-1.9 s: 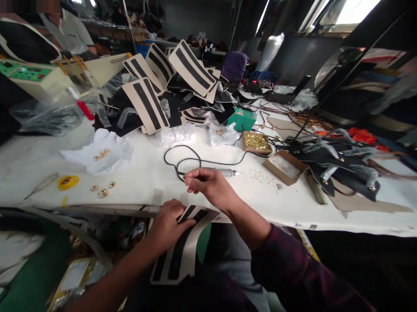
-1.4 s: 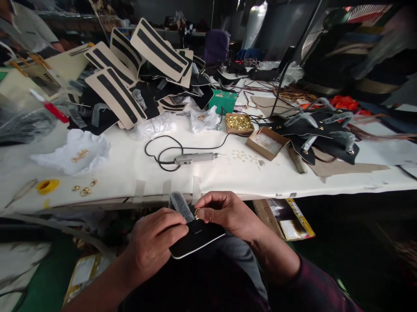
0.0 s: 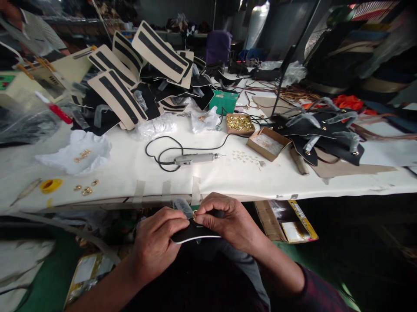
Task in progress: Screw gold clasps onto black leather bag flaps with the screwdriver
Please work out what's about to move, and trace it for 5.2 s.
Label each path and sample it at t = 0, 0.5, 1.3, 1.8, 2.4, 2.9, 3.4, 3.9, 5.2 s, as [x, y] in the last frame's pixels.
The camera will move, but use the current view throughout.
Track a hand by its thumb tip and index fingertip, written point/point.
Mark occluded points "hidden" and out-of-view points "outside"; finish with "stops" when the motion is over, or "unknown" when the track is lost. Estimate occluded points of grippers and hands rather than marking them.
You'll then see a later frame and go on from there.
black leather bag flap with beige striped back: [194, 232] [199, 228] [179, 222] [173, 221] stops
left hand: [184, 222]/[191, 227] [189, 222]/[193, 225] [180, 191]/[178, 186] [179, 189]/[178, 186] [176, 189]/[173, 178] [177, 188]/[179, 183] stops
right hand: [195, 218]/[195, 221] [201, 250]/[197, 218] [182, 191]/[184, 191] [182, 188]/[183, 187] [181, 189]/[183, 188] [181, 186]/[184, 186] [181, 185]/[182, 182] [202, 180]/[201, 177] [258, 166]/[258, 169]

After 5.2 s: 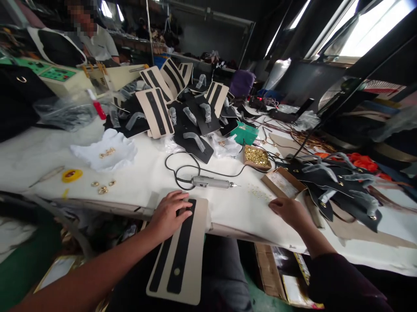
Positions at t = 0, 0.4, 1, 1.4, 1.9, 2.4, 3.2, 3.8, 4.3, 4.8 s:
black leather bag flap with beige striped back: [180, 250] [182, 242] [180, 252] [183, 237] [185, 210] [187, 213] [185, 232] stops

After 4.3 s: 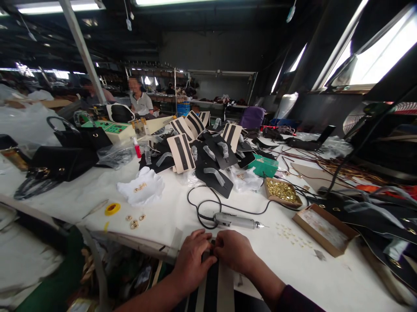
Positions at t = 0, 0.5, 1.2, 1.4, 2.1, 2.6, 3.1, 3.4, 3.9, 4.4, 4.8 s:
black leather bag flap with beige striped back: [212, 288] [210, 288] outside outside outside [207, 307] [206, 309] outside stops
silver corded electric screwdriver: [236, 221] [236, 221] [236, 221] [236, 221] [236, 221] [236, 219] [249, 205] [243, 220] [233, 222] [229, 223] [225, 225]
left hand: [211, 259]/[214, 253] [211, 258]/[216, 252] [211, 257]/[215, 248] [212, 257]/[215, 247] [212, 256]/[215, 246] [212, 256]/[215, 247] [212, 256]/[216, 247] [213, 257]/[215, 248] [213, 258]/[215, 247] [215, 257]/[217, 245] [214, 254]/[216, 240]
right hand: [219, 250]/[218, 251] [219, 252]/[218, 252] [219, 253]/[215, 252] [219, 253]/[215, 252] [219, 248]/[217, 251] [235, 227]/[233, 215] [247, 207]/[243, 207] [222, 218]/[227, 229] [211, 222]/[219, 235] [207, 227]/[216, 235] [203, 235]/[214, 240]

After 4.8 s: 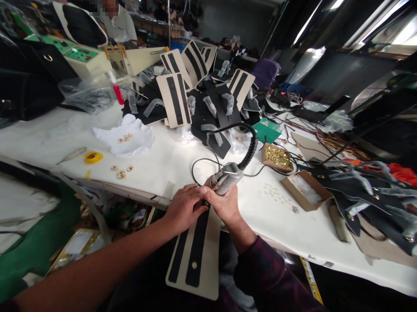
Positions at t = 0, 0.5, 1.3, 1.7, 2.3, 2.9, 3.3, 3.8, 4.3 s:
left hand: [205, 204]/[210, 193] [205, 205]/[209, 197] [206, 204]/[210, 196] [204, 204]/[209, 199] [204, 205]/[208, 198] [205, 207]/[207, 200] [204, 206]/[207, 199] [203, 204]/[206, 188] [200, 209]/[197, 182]
right hand: [199, 188]/[210, 194] [200, 189]/[209, 193] [198, 187]/[208, 193] [202, 192]/[209, 197] [201, 187]/[206, 193] [210, 177]/[213, 188] [225, 180]/[231, 172] [208, 203]/[205, 200] [217, 201]/[216, 203]

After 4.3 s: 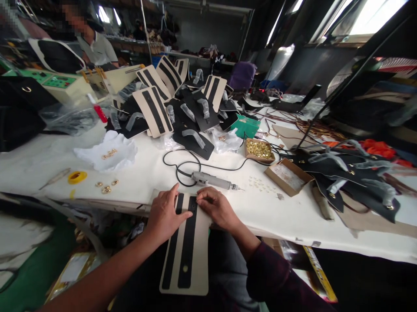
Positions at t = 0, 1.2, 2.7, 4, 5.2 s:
black leather bag flap with beige striped back: [186, 245] [189, 244] [177, 259] [173, 269] [180, 285]
small gold clasp: hidden [194, 206] [191, 206] [179, 236] [185, 260]
left hand: [187, 210]/[180, 185] [188, 216]/[188, 217] [165, 269]/[174, 262] [159, 269]/[170, 266] [174, 276]/[181, 272]
right hand: [199, 200]/[198, 202] [205, 219]/[203, 220] [192, 214]/[190, 204] [183, 232]/[182, 231] [183, 270]/[181, 262]

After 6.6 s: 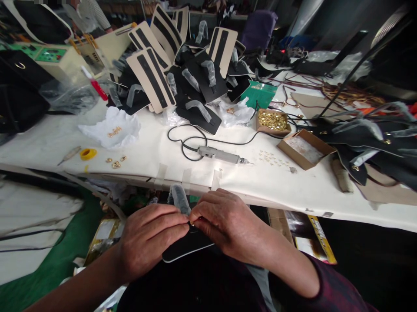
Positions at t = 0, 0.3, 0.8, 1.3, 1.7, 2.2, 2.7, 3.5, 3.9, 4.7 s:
black leather bag flap with beige striped back: [189, 241] [190, 238] [195, 232] [192, 228] [192, 227] [188, 211] [178, 211] [183, 205] [186, 204] [187, 204]
small gold clasp: [192, 223] [192, 219] [194, 216] [192, 213] [192, 211] [190, 196] hidden hidden hidden hidden
left hand: [182, 233]/[190, 229] [181, 231]/[190, 226] [186, 225]/[193, 223] [189, 222]/[191, 221] [186, 217]/[192, 220] [184, 202]/[188, 202] [193, 181]/[199, 175] [192, 177]/[192, 154] [195, 177]/[199, 171] [197, 176]/[200, 172]
right hand: [195, 221]/[192, 225] [197, 219]/[192, 220] [193, 220]/[193, 222] [191, 215]/[198, 209] [194, 216]/[190, 218] [194, 209]/[192, 205] [198, 181]/[196, 182] [199, 174]/[201, 173] [199, 175]/[202, 172] [200, 174]/[200, 167]

